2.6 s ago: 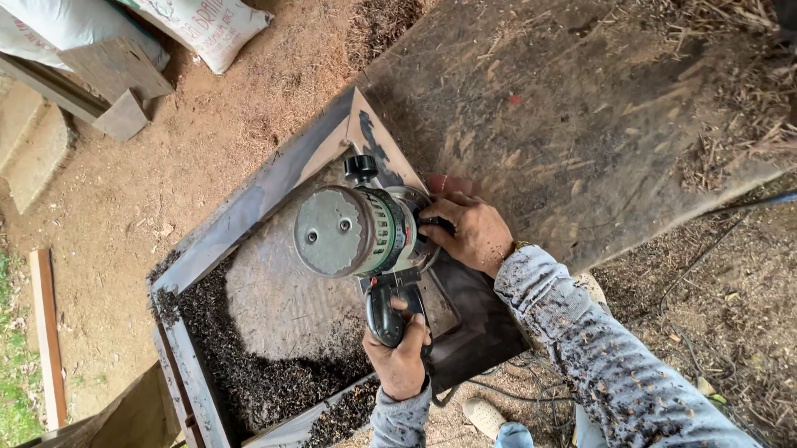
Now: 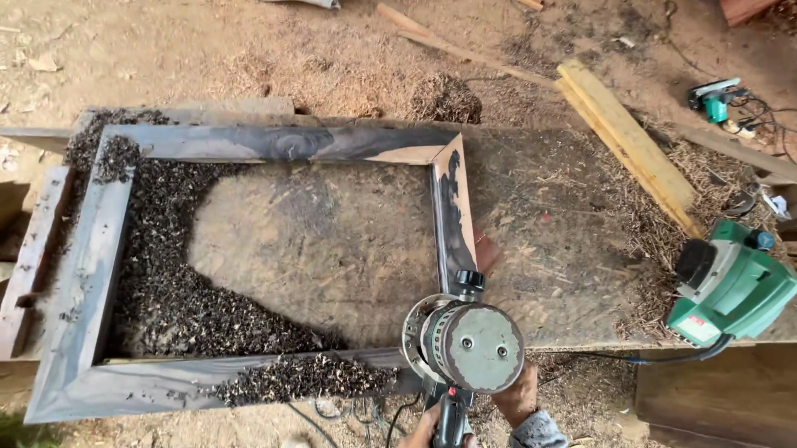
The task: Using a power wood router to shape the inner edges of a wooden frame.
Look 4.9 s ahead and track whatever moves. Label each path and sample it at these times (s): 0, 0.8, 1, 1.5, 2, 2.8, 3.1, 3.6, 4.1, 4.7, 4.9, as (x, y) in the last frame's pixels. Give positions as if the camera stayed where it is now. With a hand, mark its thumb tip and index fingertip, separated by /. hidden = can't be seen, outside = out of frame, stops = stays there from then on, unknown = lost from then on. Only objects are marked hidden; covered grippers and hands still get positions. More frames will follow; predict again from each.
green and grey power router: hidden (254, 308) (124, 324) outside (43, 353) (193, 319) (187, 330) (195, 307) (177, 322) (176, 328) (183, 327)
dark rectangular wooden frame: (271, 264) (294, 252) (309, 243) (366, 227) (376, 222) (359, 217) (347, 220) (359, 204) (353, 204) (330, 204) (338, 201)
right hand: (483, 369)/(488, 356) (361, 404)/(390, 336) (393, 392)/(414, 324) (347, 374)/(391, 314) (372, 328)/(400, 287) (277, 371)/(318, 351) (276, 362)/(330, 362) (269, 352)/(307, 340) (210, 376)/(227, 366) (210, 386)/(248, 382) (278, 367)/(308, 368)

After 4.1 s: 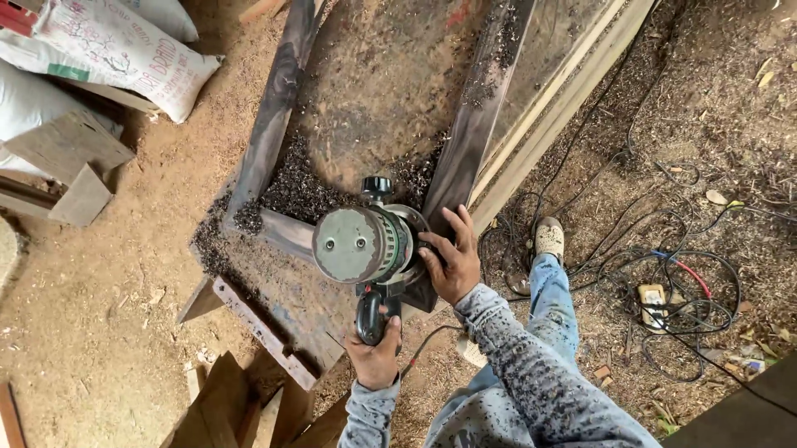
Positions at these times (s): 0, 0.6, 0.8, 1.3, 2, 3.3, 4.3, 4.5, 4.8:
green and grey power router: (367, 249) (372, 258) (375, 255) (383, 272) (392, 303) (395, 301) (367, 261) (356, 239) (348, 231)
dark rectangular wooden frame: (380, 112) (372, 131) (369, 125) (383, 144) (407, 159) (387, 200) (400, 128) (385, 105) (379, 100)
left hand: (397, 321)/(390, 313) (395, 328)/(387, 320) (395, 326)/(388, 316) (399, 346)/(393, 339) (394, 382)/(385, 373) (392, 383)/(384, 371) (373, 334)/(367, 323) (365, 315)/(359, 303) (360, 308)/(353, 293)
right hand: (422, 253)/(423, 236) (428, 255)/(446, 228) (453, 206)/(475, 198) (457, 216)/(471, 217) (468, 255)/(479, 256) (480, 258)/(512, 229) (427, 293)/(468, 239) (413, 278)/(459, 223) (406, 268)/(445, 217)

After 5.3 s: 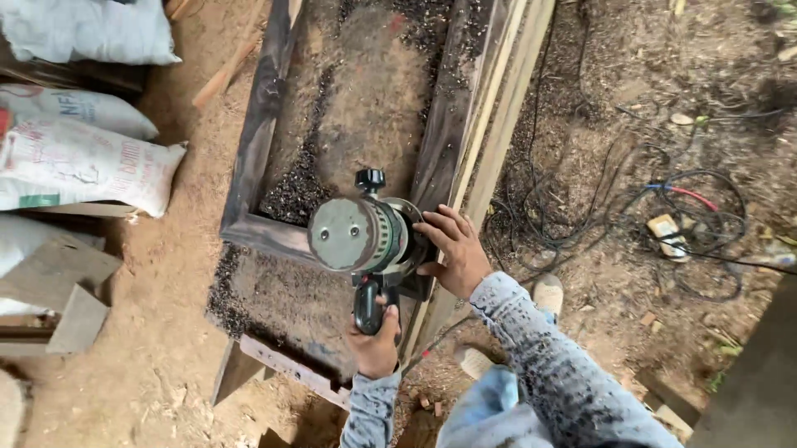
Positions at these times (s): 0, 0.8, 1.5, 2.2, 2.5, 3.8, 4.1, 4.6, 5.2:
right hand: (425, 273)/(421, 224) (430, 277)/(424, 235) (430, 276)/(425, 234) (426, 252)/(427, 232) (430, 254)/(429, 236) (432, 244)/(433, 226) (431, 239)/(432, 221) stops

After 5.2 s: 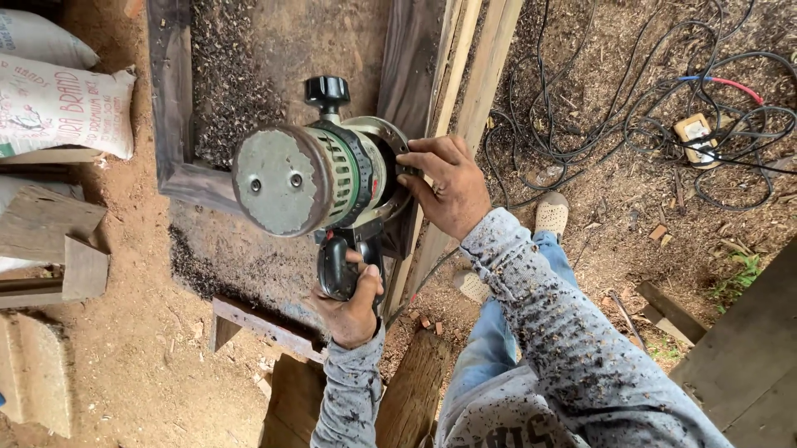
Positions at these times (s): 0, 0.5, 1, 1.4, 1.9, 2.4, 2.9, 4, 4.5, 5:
green and grey power router: (318, 180) (316, 176) (317, 165) (324, 162) (323, 155) (326, 147) (327, 143) (329, 128) (328, 116) (330, 112)
left hand: (370, 269)/(358, 257) (372, 265)/(360, 252) (373, 258)/(360, 247) (372, 253)/(363, 244) (373, 250)/(364, 238) (375, 244)/(364, 232) (376, 240)/(366, 228) (380, 229)/(369, 217) (379, 219)/(369, 209) (382, 214)/(372, 203)
right hand: (405, 179)/(402, 156) (406, 174)/(403, 151) (404, 168)/(400, 145) (407, 161)/(402, 139) (404, 158)/(401, 134) (408, 153)/(403, 128) (410, 147)/(406, 125) (413, 133)/(408, 110) (411, 123)/(407, 99) (414, 117)/(410, 94)

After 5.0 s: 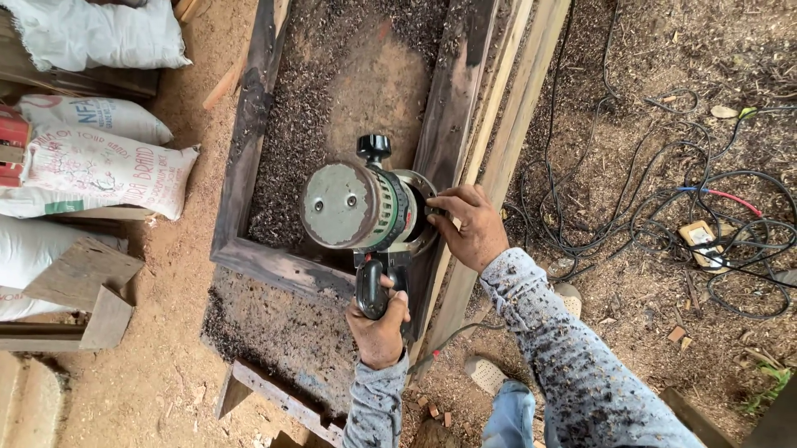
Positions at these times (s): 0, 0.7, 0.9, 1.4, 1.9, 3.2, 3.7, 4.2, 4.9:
green and grey power router: (366, 209) (368, 198) (368, 196) (365, 192) (365, 186) (370, 169) (376, 172) stops
left hand: (400, 294)/(393, 285) (400, 286)/(393, 276) (402, 285)/(396, 277) (403, 279)/(394, 267) (401, 276)/(393, 263) (406, 264)/(396, 250) (408, 261)/(399, 252) (411, 262)/(404, 252) (412, 257)/(405, 245)
right hand: (433, 218)/(431, 202) (436, 209)/(434, 191) (438, 207)/(436, 190) (440, 201)/(438, 182) (441, 198)/(439, 179) (445, 185)/(443, 166) (447, 183)/(446, 166) (448, 183)/(447, 166) (452, 177)/(451, 158)

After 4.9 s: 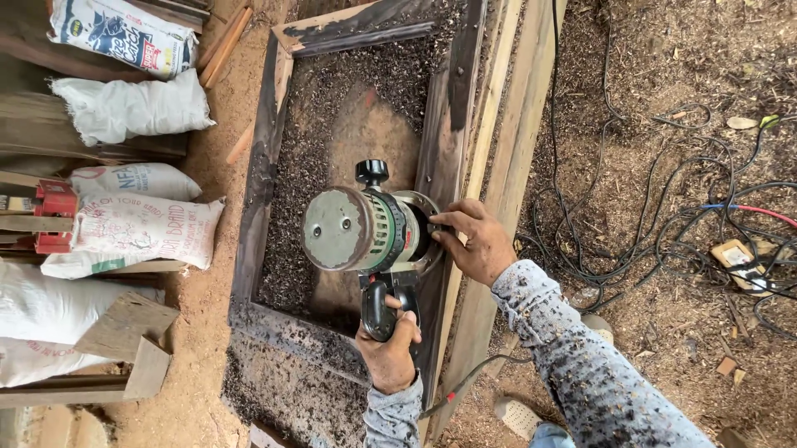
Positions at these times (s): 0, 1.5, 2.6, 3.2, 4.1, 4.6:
green and grey power router: (367, 231) (374, 225) (374, 218) (367, 206) (368, 197) (367, 190)
left hand: (406, 316)/(398, 305) (414, 308)/(403, 297) (415, 298)/(406, 286) (410, 294)/(402, 281) (412, 289)/(404, 274) (413, 282)/(404, 268)
right hand: (438, 235)/(435, 217) (431, 226)/(467, 181) (439, 204)/(474, 175) (437, 200)/(472, 175) (437, 194)/(471, 177) (436, 188)/(472, 173)

